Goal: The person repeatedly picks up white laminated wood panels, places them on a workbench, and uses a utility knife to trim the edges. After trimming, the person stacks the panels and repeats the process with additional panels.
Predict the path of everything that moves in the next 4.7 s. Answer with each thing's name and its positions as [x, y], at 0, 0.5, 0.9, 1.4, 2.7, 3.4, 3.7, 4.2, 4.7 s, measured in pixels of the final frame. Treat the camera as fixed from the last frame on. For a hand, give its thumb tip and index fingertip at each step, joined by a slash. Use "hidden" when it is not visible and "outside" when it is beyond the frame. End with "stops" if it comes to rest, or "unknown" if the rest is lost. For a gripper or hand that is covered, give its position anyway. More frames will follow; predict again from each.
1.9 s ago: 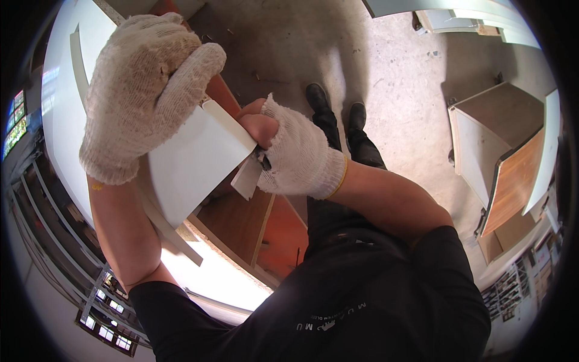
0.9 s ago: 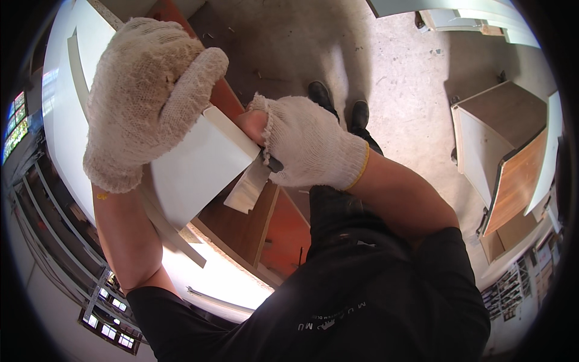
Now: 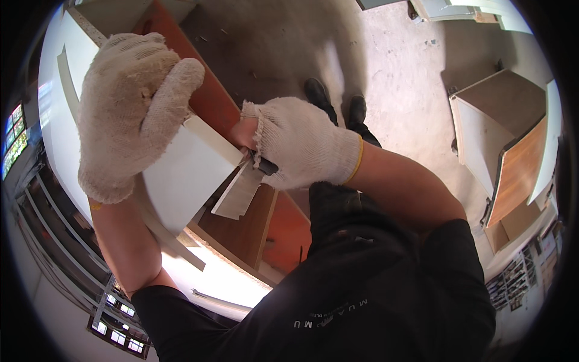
black utility knife: [254, 165] [242, 163] [243, 163] [242, 159] [242, 159] [247, 160] stops
right hand: [251, 174]/[241, 143] [245, 168]/[228, 137] [247, 169]/[226, 134] [246, 163]/[230, 132] [247, 158]/[229, 135] [252, 155]/[241, 129] [250, 158]/[233, 134] [223, 171]/[219, 144] [246, 158]/[229, 135]

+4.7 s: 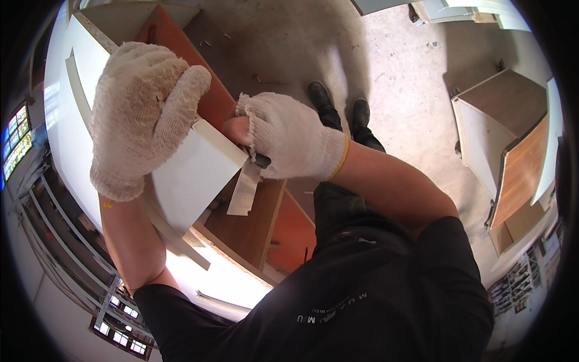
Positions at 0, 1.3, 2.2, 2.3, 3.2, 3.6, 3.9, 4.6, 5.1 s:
black utility knife: [254, 162] [257, 163] [252, 162] [253, 162] [253, 164] [253, 163] [258, 161] [261, 152] [281, 134]
left hand: [197, 80]/[182, 91] [199, 76]/[183, 86] [197, 74]/[181, 90] [198, 74]/[181, 90] [198, 71]/[184, 86] [195, 76]/[181, 86] [197, 76]/[183, 90] [187, 77]/[169, 96] [191, 80]/[180, 97]
right hand: [250, 160]/[234, 138] [237, 171]/[231, 147] [252, 162]/[236, 135] [250, 163]/[236, 135] [230, 162]/[224, 134] [247, 158]/[239, 136] [254, 151]/[243, 131] [237, 168]/[232, 149] [240, 191]/[208, 121]

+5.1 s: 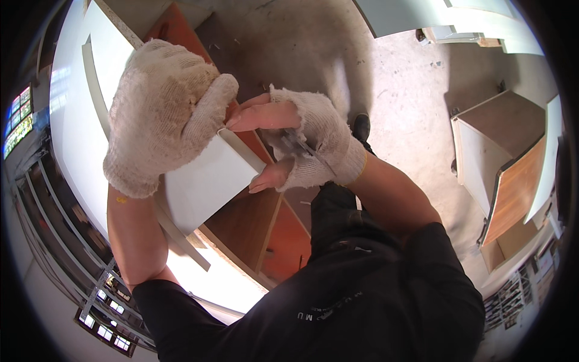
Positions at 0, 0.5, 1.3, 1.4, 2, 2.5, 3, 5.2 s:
black utility knife: [300, 147] [304, 154] [389, 194] [449, 128] [278, 323] [301, 330] [254, 311] outside
stack of white laminated panels: hidden hidden hidden hidden [329, 346] [329, 346] [329, 346] [328, 361]
left hand: [224, 87]/[209, 101] [220, 101]/[206, 107] [169, 174]/[180, 172] [107, 197]/[135, 173] [336, 355]/[338, 350] [357, 355]/[358, 354] outside outside
right hand: [257, 195]/[235, 127] [264, 192]/[237, 140] [360, 140]/[352, 111] [418, 122]/[411, 79] [295, 342]/[273, 348] [308, 337]/[296, 338] [282, 341]/[274, 339] [342, 358]/[342, 355]

